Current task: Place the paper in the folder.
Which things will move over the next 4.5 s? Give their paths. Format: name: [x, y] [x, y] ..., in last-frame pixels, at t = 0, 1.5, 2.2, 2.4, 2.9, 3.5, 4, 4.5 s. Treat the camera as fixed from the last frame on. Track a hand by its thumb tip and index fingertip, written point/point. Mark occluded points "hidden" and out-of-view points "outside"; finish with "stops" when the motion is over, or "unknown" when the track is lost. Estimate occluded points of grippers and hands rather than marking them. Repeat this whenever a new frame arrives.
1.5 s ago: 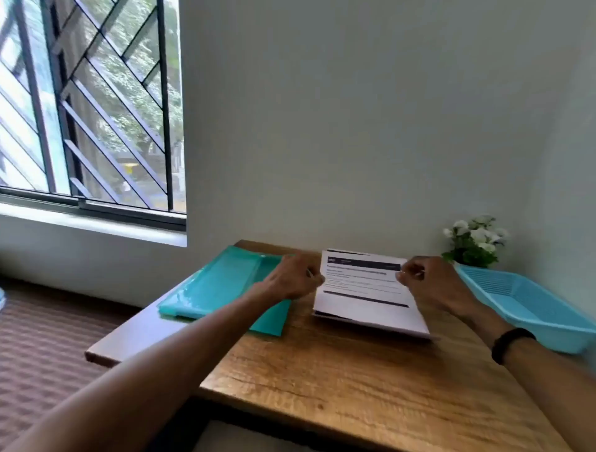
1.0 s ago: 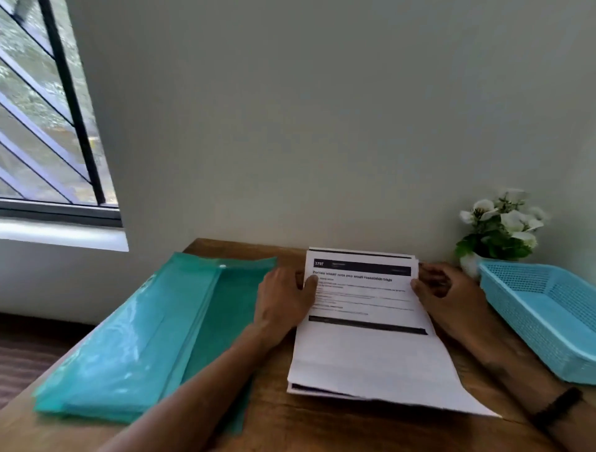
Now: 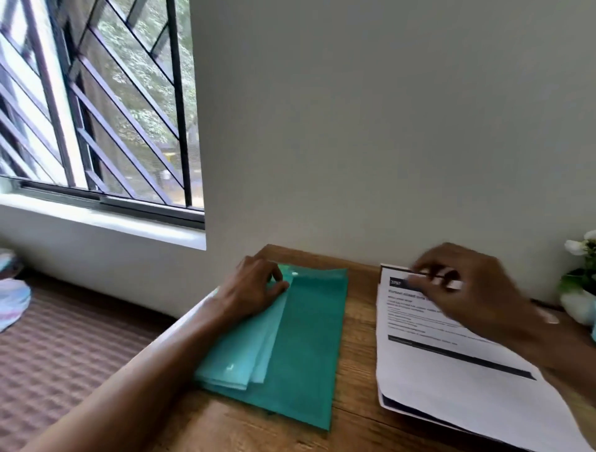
long white envelope with yellow flap: hidden hidden hidden hidden hidden [312, 269] [310, 257] [330, 228]
bunch of white envelopes with yellow flaps: [247, 336] [260, 322] [293, 288] stops
left hand: [288, 281]/[280, 283] [288, 304]/[265, 267] [290, 278]/[278, 254] [309, 270]/[299, 268] [351, 264]/[344, 267] [295, 272]/[283, 259] [291, 265]/[280, 254] [282, 259]/[277, 253]
right hand: [398, 282]/[402, 277] [308, 273]/[307, 271] [334, 234]/[335, 220] [409, 256]/[410, 244] [479, 295]/[481, 288] [321, 269]/[330, 267] [315, 254]/[319, 248] [352, 200]/[353, 196]

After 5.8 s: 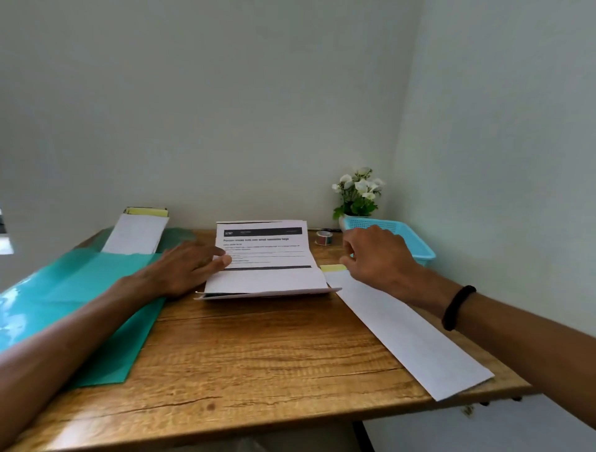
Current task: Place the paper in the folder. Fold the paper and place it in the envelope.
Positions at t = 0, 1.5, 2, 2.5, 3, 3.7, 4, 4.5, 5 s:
stack of printed sheets with wide dark bands: hidden hidden hidden hidden [210, 250] [196, 282] stops
left hand: [234, 255]/[227, 253] [213, 235]/[213, 228] [219, 234]/[215, 228] [212, 230]/[205, 226] [213, 233]/[208, 229] [226, 235]/[219, 220] [215, 234]/[221, 228] [225, 231]/[219, 219] [230, 227]/[218, 217]
right hand: [340, 256]/[345, 245] [303, 237]/[305, 229] [307, 224]/[310, 221] [300, 217]/[304, 216] [304, 228]/[308, 221] [308, 225]/[307, 218] [316, 238]/[302, 227] [294, 227]/[298, 213] [293, 231]/[303, 213]

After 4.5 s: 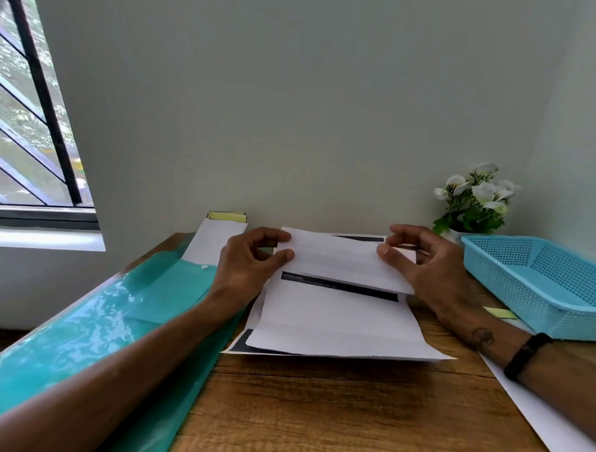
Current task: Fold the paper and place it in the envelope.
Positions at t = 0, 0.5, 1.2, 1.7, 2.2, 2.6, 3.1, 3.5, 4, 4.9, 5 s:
white printed sheet with thin black bars: [340, 296] [337, 284] [336, 274] [333, 280] [325, 278] [325, 273] [334, 271] [329, 272] [342, 250] [329, 243] [324, 242]
left hand: [294, 250]/[288, 234] [300, 246]/[286, 231] [266, 225]/[283, 236] [293, 250]/[291, 235] [291, 245]/[286, 224] [290, 235]/[290, 236] [293, 241]/[289, 242] [294, 263]/[285, 232] [314, 244]/[312, 214] [271, 222]/[270, 216] [269, 219]/[267, 214]
right hand: [384, 249]/[389, 229] [382, 254]/[396, 230] [387, 253]/[386, 242] [390, 269]/[378, 243] [370, 264]/[381, 228] [368, 280]/[376, 229] [384, 274]/[373, 256] [418, 248]/[402, 236] [359, 260]/[365, 223] [368, 262]/[362, 249] [366, 269]/[360, 254]

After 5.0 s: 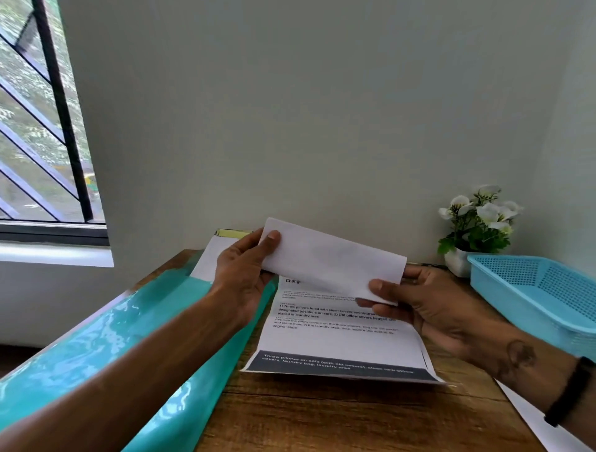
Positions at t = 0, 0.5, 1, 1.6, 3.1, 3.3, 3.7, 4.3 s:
white printed sheet with thin black bars: [333, 261] [394, 228] [472, 227] [480, 225] [413, 274] [405, 275] [412, 284] [424, 291]
long white envelope with yellow flap: [538, 419] [538, 419] [538, 419] [558, 445] [261, 333] [262, 333] [262, 333] [251, 320]
left hand: [279, 238]/[277, 232] [301, 241]/[303, 246] [595, 399]/[523, 338] [519, 355]/[490, 313] [335, 278]/[331, 274] [324, 261]/[326, 262] [340, 290]/[329, 274] [342, 334]/[332, 257]
right hand: [376, 288]/[368, 273] [443, 252]/[442, 244] [532, 249]/[524, 243] [535, 248]/[531, 238] [470, 294]/[466, 273] [454, 294]/[452, 276] [444, 300]/[448, 275] [455, 299]/[461, 278]

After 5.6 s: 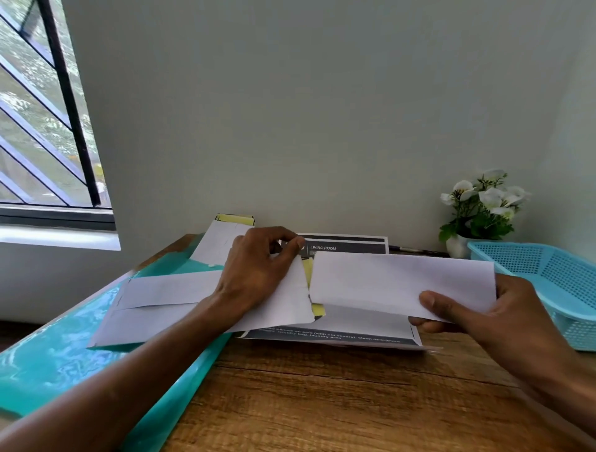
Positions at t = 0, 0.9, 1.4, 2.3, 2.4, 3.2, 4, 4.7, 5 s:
white printed sheet with thin black bars: [402, 286] [405, 283] [401, 284] [400, 285] [400, 286] [415, 269] [383, 275] [388, 304] [390, 307]
long white envelope with yellow flap: [210, 300] [210, 292] [202, 294] [195, 299] [194, 299] [211, 316] [211, 316] [215, 322] [216, 324]
left hand: [300, 235]/[301, 238] [291, 216]/[296, 213] [282, 212]/[286, 212] [282, 214]/[283, 213] [282, 215]/[283, 213] [322, 245]/[318, 239] [326, 255]/[332, 261] [288, 330]/[300, 269] [280, 349]/[303, 277]
right hand: [428, 302]/[438, 280] [428, 299]/[443, 276] [427, 304]/[426, 287] [419, 303]/[441, 278] [419, 309]/[434, 278] [442, 288]/[446, 266] [349, 307]/[350, 283] [369, 335]/[342, 299] [366, 345]/[338, 307]

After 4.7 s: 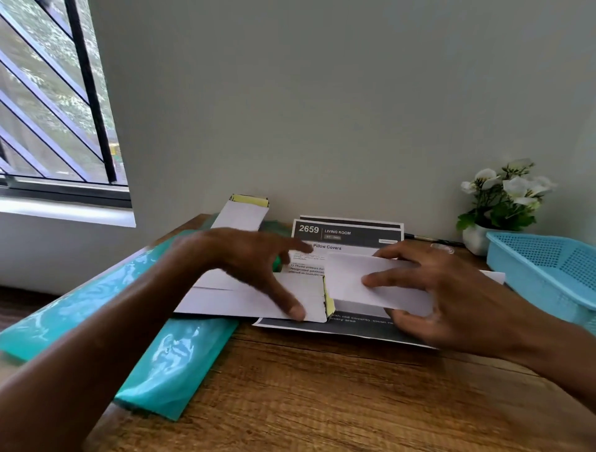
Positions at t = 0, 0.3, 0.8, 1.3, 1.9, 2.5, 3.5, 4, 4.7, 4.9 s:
white printed sheet with thin black bars: [405, 287] [406, 291] [430, 279] [434, 281] [409, 291] [415, 320] [368, 267] [358, 260] hidden hidden
long white envelope with yellow flap: [233, 296] [234, 298] [247, 259] [237, 284] [233, 280] [250, 276] [235, 262] [239, 259] [253, 253] [252, 254]
left hand: [303, 308]/[315, 251] [295, 326]/[318, 259] [323, 296]/[344, 213] [332, 249]/[327, 251] [317, 223]/[323, 223] [342, 234]/[350, 227] [326, 205]/[335, 199] [323, 202]/[332, 191] [342, 207]/[346, 187] [340, 201]/[346, 185]
right hand: [385, 316]/[358, 281] [380, 326]/[353, 289] [402, 319]/[386, 287] [412, 334]/[394, 289] [374, 323]/[352, 274] [380, 284]/[363, 268] [402, 254]/[412, 240] [391, 263]/[397, 253] [349, 303]/[339, 268] [349, 296]/[344, 260]

